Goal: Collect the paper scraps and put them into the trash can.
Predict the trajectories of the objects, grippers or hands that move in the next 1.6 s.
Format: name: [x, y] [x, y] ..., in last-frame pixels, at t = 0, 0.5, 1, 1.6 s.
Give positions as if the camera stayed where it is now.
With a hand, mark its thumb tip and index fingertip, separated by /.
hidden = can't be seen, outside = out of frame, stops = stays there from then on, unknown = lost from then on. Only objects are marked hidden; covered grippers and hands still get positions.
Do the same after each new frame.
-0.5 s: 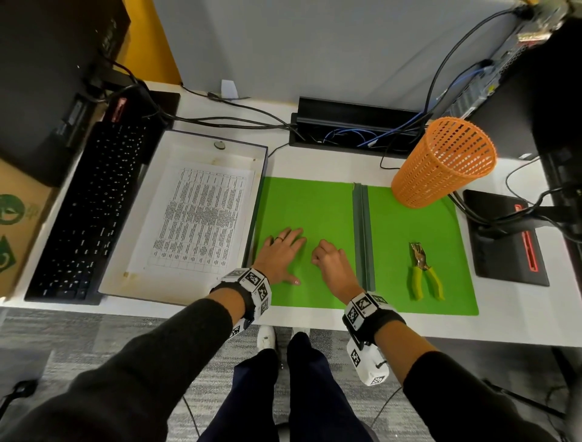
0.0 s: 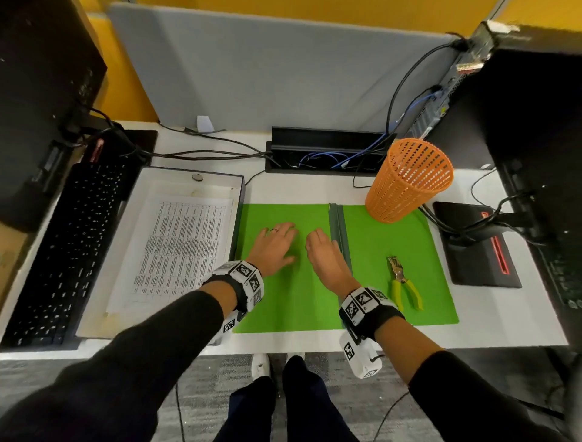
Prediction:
tiny paper scraps: [337, 247] [381, 208] [431, 163] [430, 160]
left hand: [297, 259]/[296, 230] [406, 155]/[406, 145] [408, 162]/[411, 151] [386, 156]/[394, 159]
right hand: [316, 266]/[309, 256] [438, 156]/[442, 158] [422, 173]/[431, 167] [430, 160]/[430, 163]

